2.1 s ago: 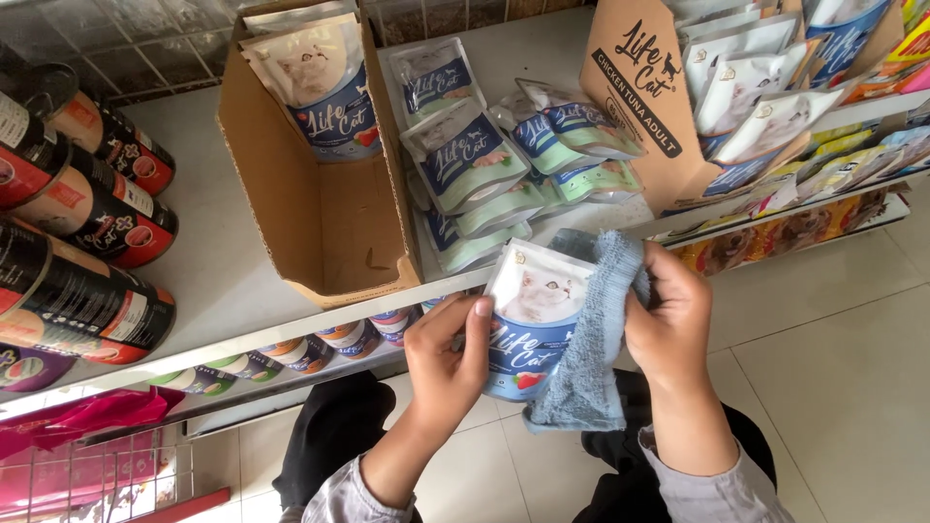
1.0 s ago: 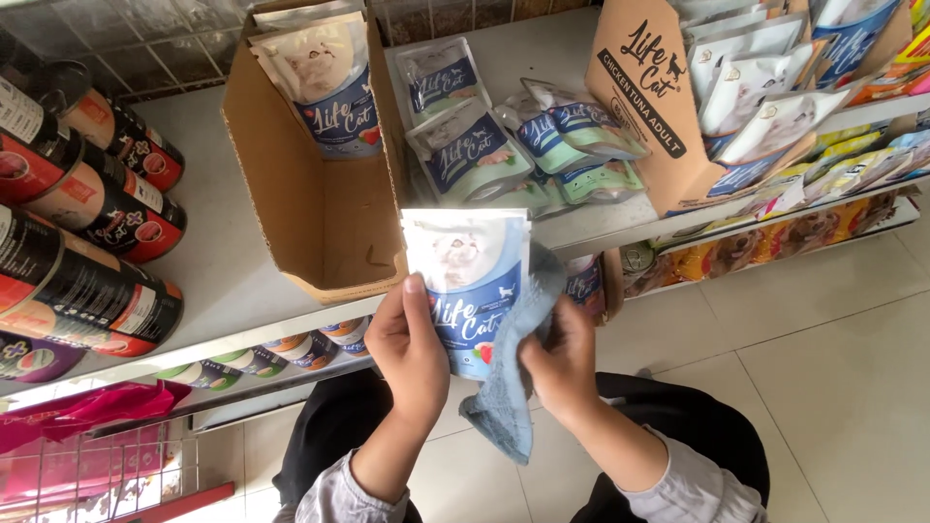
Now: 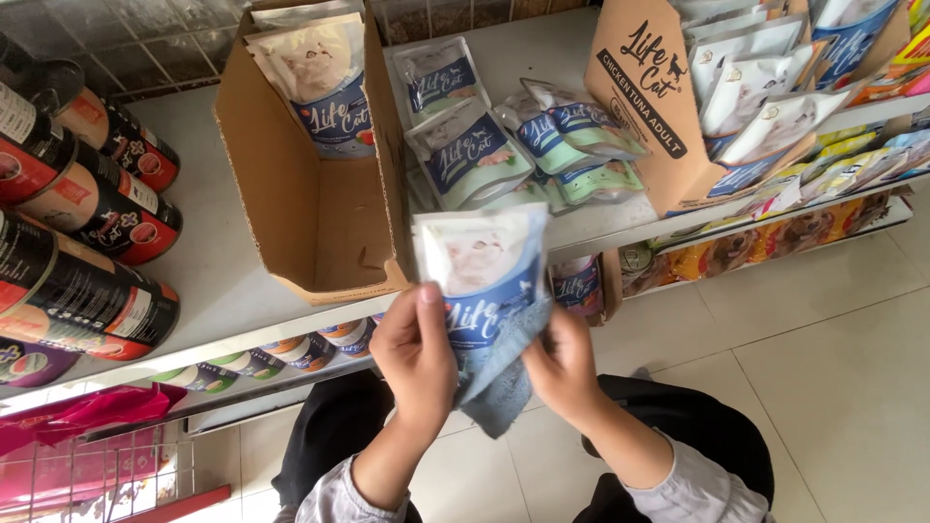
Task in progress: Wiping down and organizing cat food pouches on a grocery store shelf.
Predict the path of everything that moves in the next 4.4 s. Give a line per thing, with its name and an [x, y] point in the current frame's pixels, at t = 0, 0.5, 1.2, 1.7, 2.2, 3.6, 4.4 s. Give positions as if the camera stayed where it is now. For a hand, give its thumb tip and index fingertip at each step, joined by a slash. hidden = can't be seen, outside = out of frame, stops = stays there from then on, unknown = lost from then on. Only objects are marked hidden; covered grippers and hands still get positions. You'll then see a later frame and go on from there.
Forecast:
blue and white Life Cat pouch: [484, 291] [514, 305] [492, 303] [530, 319] [538, 319] [654, 271] [567, 294]
blue cleaning cloth: [501, 370] [537, 344] [520, 373] [546, 351] [561, 364] [657, 319] [581, 327]
left hand: [432, 292]/[447, 300] [464, 305]/[473, 315] [443, 304]/[450, 316] [483, 316]/[486, 318] [501, 323]/[503, 319] [534, 357]/[540, 330] [499, 342]/[460, 316]
right hand: [514, 331]/[511, 328] [535, 315]/[534, 295] [511, 320]/[513, 289] [541, 320]/[542, 288] [578, 296]/[580, 267] [747, 251]/[731, 211] [534, 334]/[559, 279]

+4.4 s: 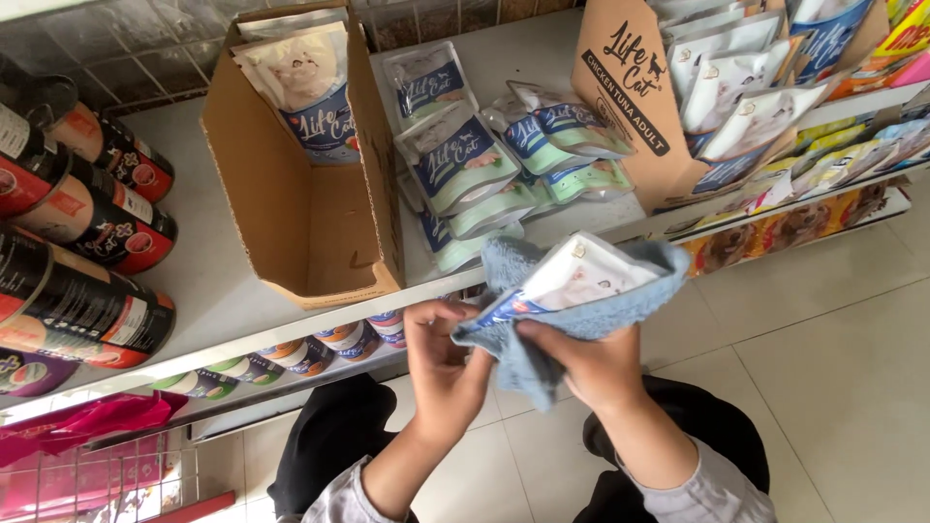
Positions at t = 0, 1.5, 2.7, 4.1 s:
blue and white Life Cat pouch: [559, 288] [477, 364] hidden [525, 345]
blue cleaning cloth: [574, 320] [531, 311] [514, 339] [653, 331]
left hand: [495, 338]/[455, 314] [436, 407]/[531, 347] [508, 332]/[556, 347] [464, 296]/[553, 300]
right hand: [529, 329]/[551, 274] [485, 418]/[471, 339] [483, 426]/[483, 354] [692, 327]/[698, 308]

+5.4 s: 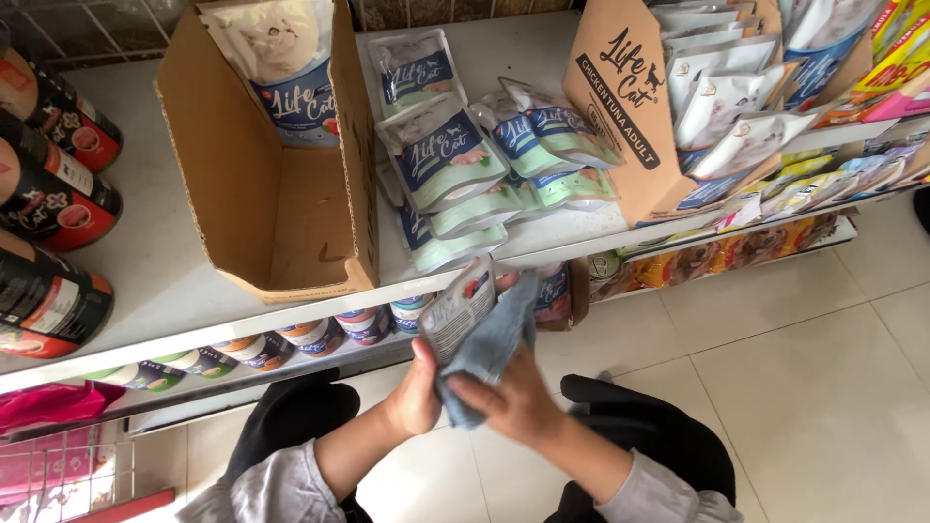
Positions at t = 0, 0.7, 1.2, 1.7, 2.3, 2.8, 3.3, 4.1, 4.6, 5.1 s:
blue and white Life Cat pouch: [462, 312] [541, 238] [538, 172] [527, 175] [524, 204] [522, 231] [536, 267] [581, 309] [524, 339] [504, 347]
blue cleaning cloth: [491, 349] [537, 338] [517, 323] [534, 325] [551, 330] [541, 349] [563, 374] [590, 385] [557, 407] [645, 369]
left hand: [416, 348]/[487, 294] [519, 419]/[517, 293] [507, 380]/[497, 285] [514, 403]/[518, 321] [499, 313]/[514, 285] [526, 321]/[532, 319] [519, 348]/[535, 342] [545, 382]/[539, 369] [550, 383]/[535, 360] [542, 384]/[536, 367]
right hand: [459, 389]/[454, 376] [573, 282]/[585, 255] [546, 260]/[549, 246] [540, 261]/[549, 251] [584, 275]/[591, 259] [535, 336]/[540, 304] [614, 314]/[571, 293] [588, 327]/[581, 314] [540, 353]/[541, 323] [670, 313]/[679, 290]

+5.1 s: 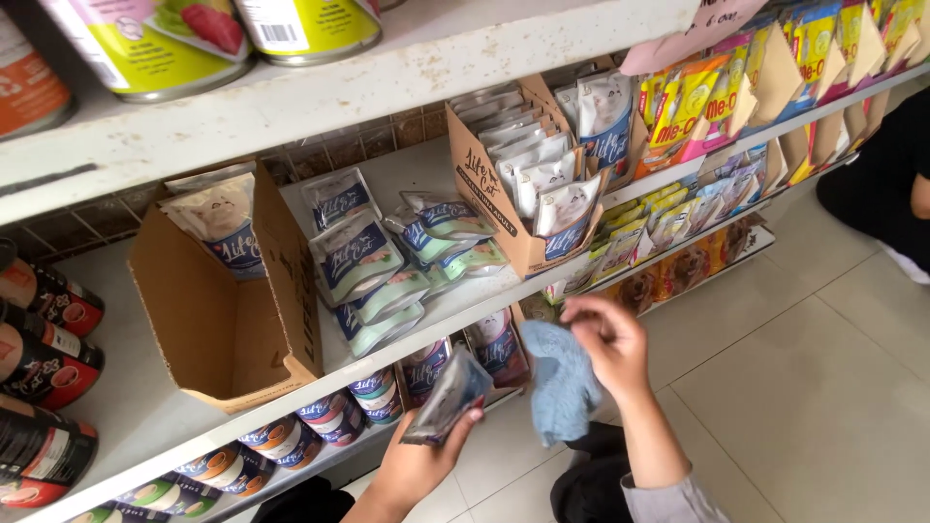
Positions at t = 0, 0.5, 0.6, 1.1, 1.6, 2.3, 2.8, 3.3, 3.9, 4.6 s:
blue and white Life Cat pouch: [449, 398] [684, 331] [761, 205] [645, 98] [615, 106] [627, 115] stops
blue cleaning cloth: [561, 381] [584, 397] [642, 315] [645, 204] [640, 224] [615, 288] [596, 311] [573, 348] [579, 366] [576, 369]
blue and white Life Cat pouch: [222, 228] [222, 228] [222, 228] [222, 228] [222, 228] [222, 228] [222, 228] [232, 252] [239, 242] [124, 303]
blue and white Life Cat pouch: [209, 179] hidden hidden hidden hidden hidden hidden hidden hidden [168, 344]
left hand: [478, 418]/[475, 407] [490, 423]/[486, 391] [492, 439]/[489, 411] [486, 464]/[483, 435] [483, 466]/[479, 434] [476, 474]/[472, 447] [478, 482]/[481, 453] [196, 275]/[181, 245] [174, 218]/[175, 200] outside
right hand: [566, 329]/[564, 309] [659, 318]/[663, 307] [709, 200]/[748, 186] [635, 121]/[649, 77] [628, 138]/[665, 81] [643, 189]/[633, 135] [631, 211]/[618, 158] [612, 280]/[636, 240] [612, 294]/[627, 254] [601, 292]/[606, 261]

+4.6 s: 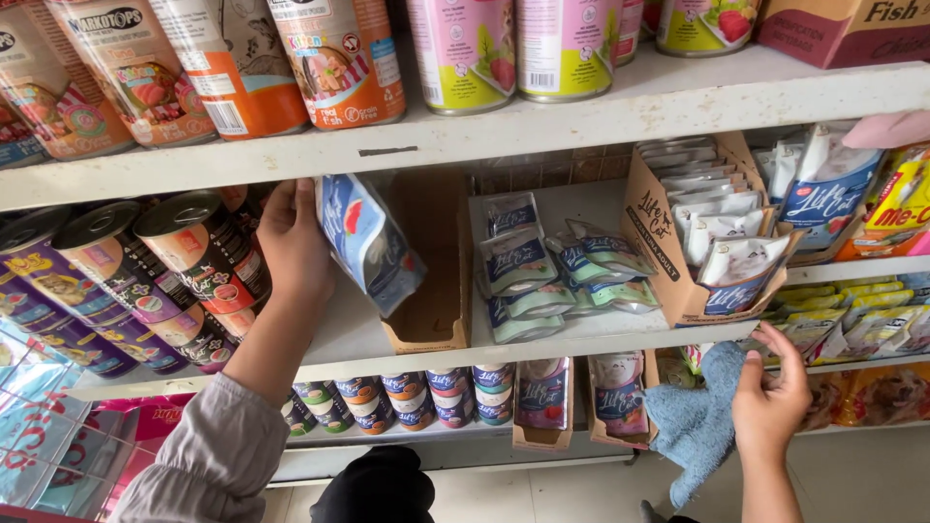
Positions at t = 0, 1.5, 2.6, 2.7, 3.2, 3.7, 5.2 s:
blue cleaning cloth: [700, 421] [656, 438] [692, 418] [658, 424] [588, 425] [608, 412] [606, 460]
blue and white Life Cat pouch: [366, 244] [653, 320] [767, 300] [707, 301] [569, 308] [596, 312] [529, 305]
blue and white Life Cat pouch: [395, 276] [727, 308] [860, 317] [805, 320] [632, 285] [650, 293] [578, 288]
open brown cardboard display box: [426, 269] [426, 269] [338, 265] stops
pile of green Life Cat pouches: [549, 273] [549, 273] [463, 273] [456, 272] stops
left hand: [303, 182]/[317, 177] [604, 247]/[609, 229] [546, 286]/[533, 245] [534, 271]/[535, 243] [510, 259]/[527, 274] [566, 282]/[551, 260] [518, 308]/[517, 287]
right hand: [751, 354]/[766, 325] [704, 367]/[712, 336] [788, 362]/[821, 340] [737, 361]/[775, 343] [633, 322]/[640, 307] [644, 318]/[678, 298] [583, 406]/[584, 335]

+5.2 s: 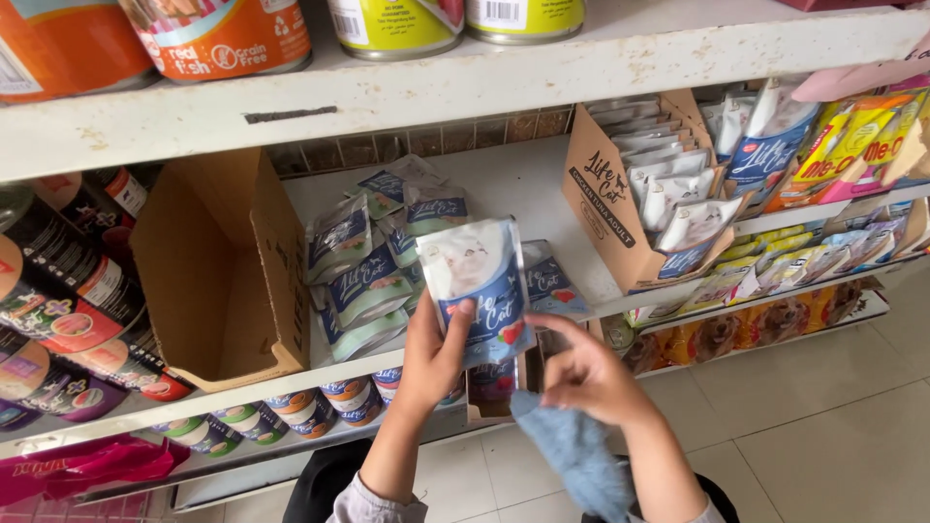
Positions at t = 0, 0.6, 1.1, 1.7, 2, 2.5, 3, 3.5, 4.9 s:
blue cleaning cloth: [573, 453] [552, 366] [558, 389] [620, 371] [676, 325] [592, 295] stops
blue and white Life Cat pouch: [477, 291] [508, 366] [535, 377] [561, 285] [550, 264] hidden hidden hidden hidden
open brown cardboard display box: [221, 272] [221, 272] [221, 272] [221, 272] [221, 272] [221, 272] [212, 280] [229, 274] [299, 264]
green and navy Life Cat pouch: [437, 212] [437, 212] [437, 212] [437, 212] [437, 212] [437, 212] [437, 212] [437, 212] [331, 167]
left hand: [470, 302]/[465, 275] [512, 393]/[507, 359] [527, 406]/[530, 363] [535, 264]/[529, 248] [542, 263]/[511, 235] [488, 290]/[474, 247] [319, 318]/[250, 266] [305, 328]/[290, 291] [354, 314]/[339, 277]
right hand: [547, 402]/[540, 321] [588, 370]/[601, 325] [552, 373]/[581, 338] [693, 325]/[702, 313] [677, 337]/[752, 292] [514, 265]/[515, 218] [514, 271]/[519, 231] [461, 220]/[481, 189] [375, 150]/[389, 127]

